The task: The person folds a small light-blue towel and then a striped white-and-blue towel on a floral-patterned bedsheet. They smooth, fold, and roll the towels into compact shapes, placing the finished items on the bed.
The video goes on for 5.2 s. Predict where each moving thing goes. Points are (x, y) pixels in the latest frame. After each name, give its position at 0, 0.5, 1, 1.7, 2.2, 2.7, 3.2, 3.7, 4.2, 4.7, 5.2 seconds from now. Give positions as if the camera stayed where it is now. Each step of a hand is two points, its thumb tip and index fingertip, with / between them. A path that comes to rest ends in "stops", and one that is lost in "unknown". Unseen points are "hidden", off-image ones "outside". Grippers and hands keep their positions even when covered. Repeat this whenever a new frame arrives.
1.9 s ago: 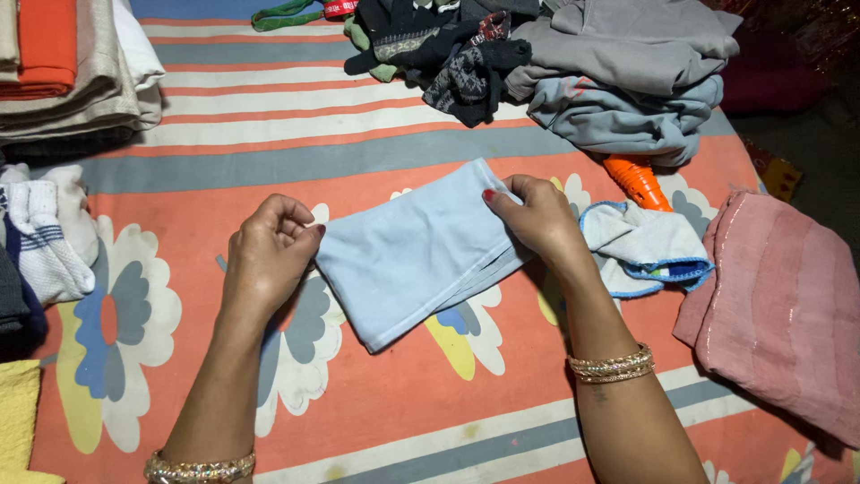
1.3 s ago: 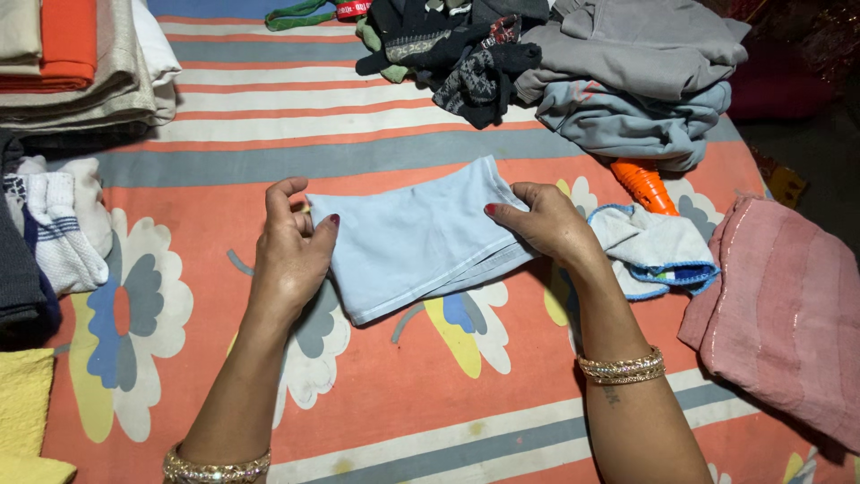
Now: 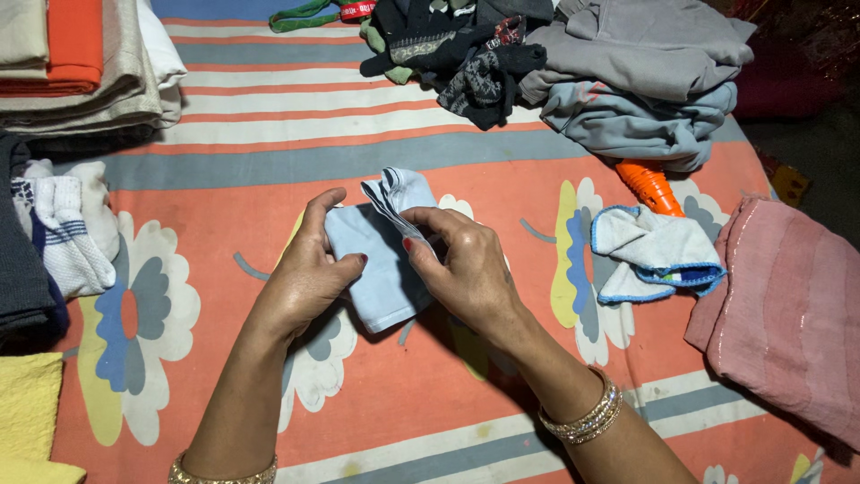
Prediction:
small light-blue towel: (384, 251) (384, 229) (390, 250) (378, 240) (398, 242) (400, 248) (397, 230) stops
left hand: (362, 262)/(343, 193) (353, 221)/(355, 204) (371, 256)/(323, 189) (351, 248)/(325, 172) (341, 239)/(301, 140) (336, 258)/(373, 258) (365, 225)/(344, 193) (372, 251)/(343, 204) (398, 262)/(371, 182) (391, 264)/(389, 228) (381, 241)/(346, 211)
right hand: (411, 244)/(409, 219) (374, 295)/(345, 260) (447, 231)/(450, 216) (410, 238)/(403, 233) (428, 231)/(425, 218) (458, 191)/(414, 200) (422, 235)/(433, 176) (440, 220)/(450, 176) (400, 259)/(414, 177) (398, 282)/(410, 216) (453, 189)/(433, 184)

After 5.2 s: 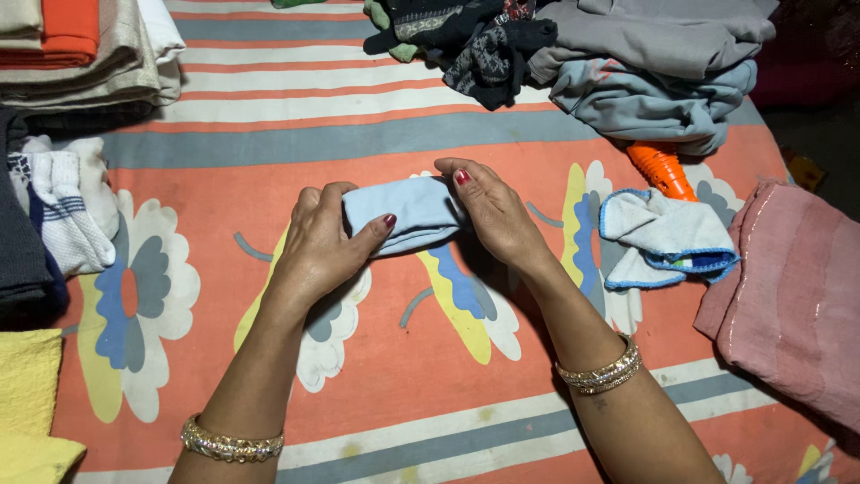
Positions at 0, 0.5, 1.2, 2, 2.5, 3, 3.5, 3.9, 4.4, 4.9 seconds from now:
small light-blue towel: (403, 215) (411, 227) hidden hidden hidden hidden outside stops
striped white-and-blue towel: (664, 239) (664, 239) (664, 239) (664, 239) (600, 213) (487, 234) (466, 253) (443, 257) (419, 249) (421, 207)
left hand: (385, 224)/(350, 194) (397, 254)/(379, 188) unknown
right hand: (460, 171)/(440, 167) (467, 172)/(448, 171) (456, 174)/(439, 172) (536, 188)/(535, 172) (585, 182)/(587, 175) (489, 189)/(493, 182) (490, 213)/(493, 202) (516, 194)/(523, 191) (511, 187)/(497, 169) (581, 127)/(584, 132)

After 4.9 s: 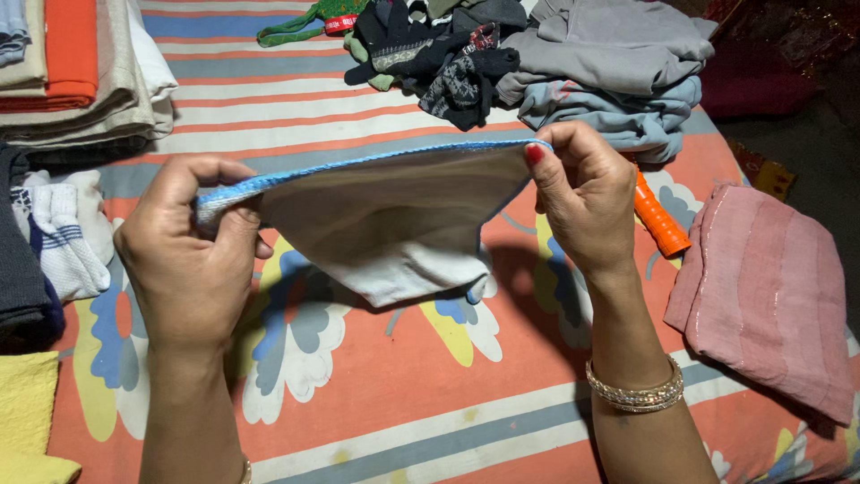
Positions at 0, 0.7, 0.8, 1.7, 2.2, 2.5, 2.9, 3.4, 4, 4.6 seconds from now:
striped white-and-blue towel: (390, 222) (424, 289) (410, 276) (407, 289) (407, 289) (407, 289) (407, 289) (407, 289) (404, 297) (439, 294)
left hand: (244, 208)/(237, 193) (295, 194)/(293, 186) (310, 193)/(308, 191) (395, 255)/(386, 203) (418, 260)/(390, 197) (416, 274)/(373, 203) (400, 323)/(367, 229) (362, 422)/(348, 297) (306, 407)/(321, 385) (380, 260)/(399, 244)
right hand: (532, 148)/(536, 152) (563, 132)/(553, 146) (515, 149)/(511, 159) (388, 245)/(400, 196) (406, 239)/(416, 194) (420, 243)/(432, 190) (422, 260)/(439, 193) (467, 321)/(475, 254) (530, 371)/(510, 328) (534, 191)/(525, 178)

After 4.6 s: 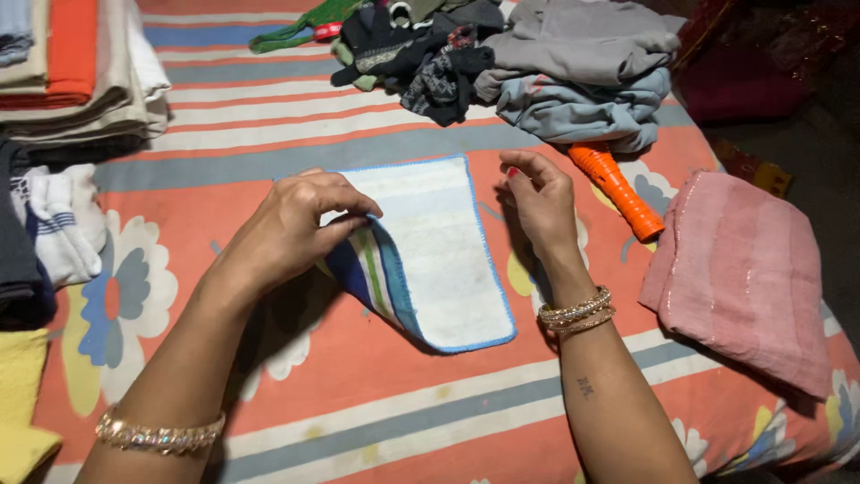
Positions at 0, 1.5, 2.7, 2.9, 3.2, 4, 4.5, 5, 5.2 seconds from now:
striped white-and-blue towel: (410, 255) (436, 224) (413, 221) (419, 201) (448, 219) (349, 281) (359, 284) (371, 277) (361, 277)
left hand: (357, 226)/(374, 210) (459, 253)/(464, 211) (307, 198)/(289, 190) (291, 195)/(273, 169) (272, 294)/(271, 271) (214, 302)/(204, 296) (257, 284)/(239, 272) (376, 314)/(386, 299) (355, 318)/(362, 295)
right hand: (511, 168)/(503, 157) (486, 189)/(489, 171) (458, 164)/(460, 163) (480, 143)/(472, 138) (592, 139)/(574, 123) (482, 344)/(521, 331) (496, 296)/(493, 284) (462, 290)/(464, 272) (420, 288)/(423, 269)

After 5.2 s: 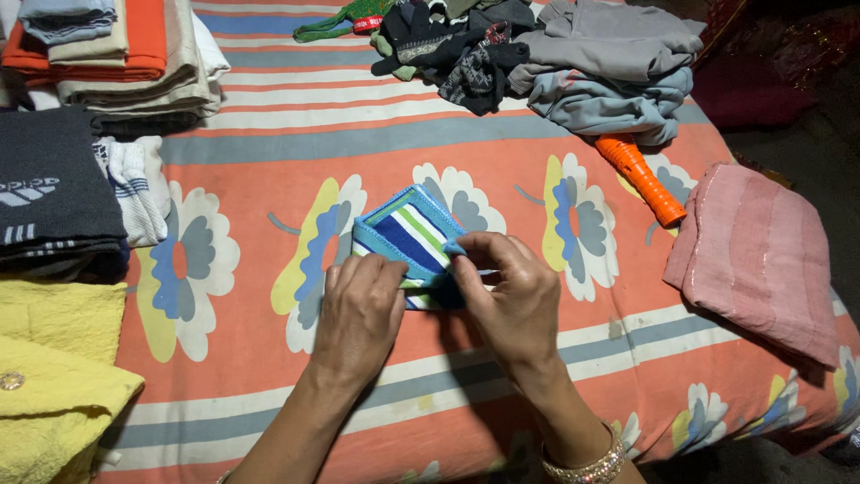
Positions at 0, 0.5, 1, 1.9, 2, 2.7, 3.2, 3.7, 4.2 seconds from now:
striped white-and-blue towel: (410, 246) (402, 227) (400, 241) (407, 243) (407, 240) (416, 226) (411, 222) stops
left hand: (396, 290)/(403, 268) (368, 294)/(366, 280) (366, 290)/(365, 274) (364, 289)/(371, 280) (363, 273)/(372, 267) (386, 252)/(383, 242) (393, 244)/(399, 237) (397, 245)/(390, 232) (400, 255)/(392, 240)
right hand: (460, 259)/(463, 243) (382, 264)/(390, 250) (410, 265)/(408, 251) (443, 291)/(435, 276) (445, 278)/(437, 262) (430, 278)/(429, 255) (446, 252)/(434, 234) (449, 238)/(437, 225) (428, 259)/(414, 227)

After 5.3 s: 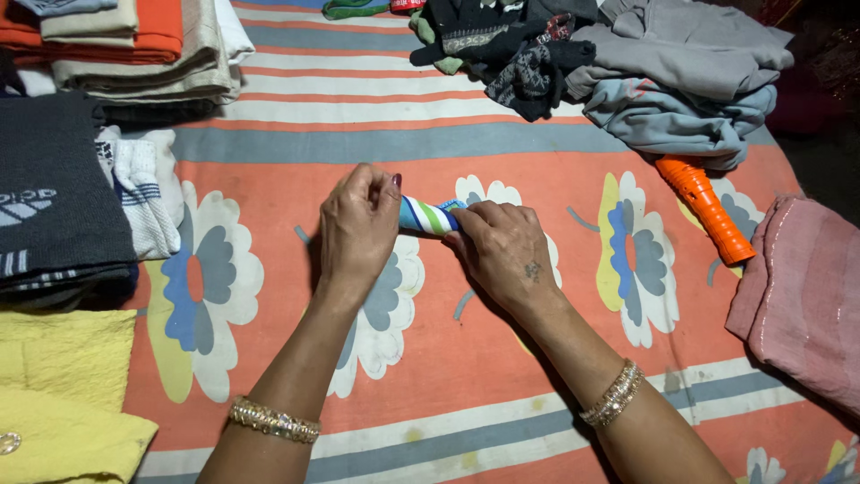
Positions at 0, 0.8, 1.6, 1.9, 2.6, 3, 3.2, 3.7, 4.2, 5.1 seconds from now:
striped white-and-blue towel: (429, 218) (472, 206) (441, 208) (437, 210) (469, 232) (466, 225) (461, 215) (477, 231) (488, 222) (487, 214)
left hand: (405, 183)/(396, 199) (455, 204)/(469, 201) (452, 216)/(437, 191) (454, 221)/(436, 195) (459, 228)/(469, 207) (463, 230)/(459, 201) (463, 230)/(458, 203) (458, 225)/(455, 198) (477, 245)/(471, 226) (468, 240)/(460, 230)
right hand: (447, 237)/(457, 216) (499, 200)/(478, 205) (466, 246)/(480, 213) (459, 248)/(473, 214) (495, 211)/(488, 199) (517, 202)/(513, 194) (484, 233)/(477, 211) (494, 237)/(474, 220) (494, 219)/(495, 204) (497, 223)/(486, 201)

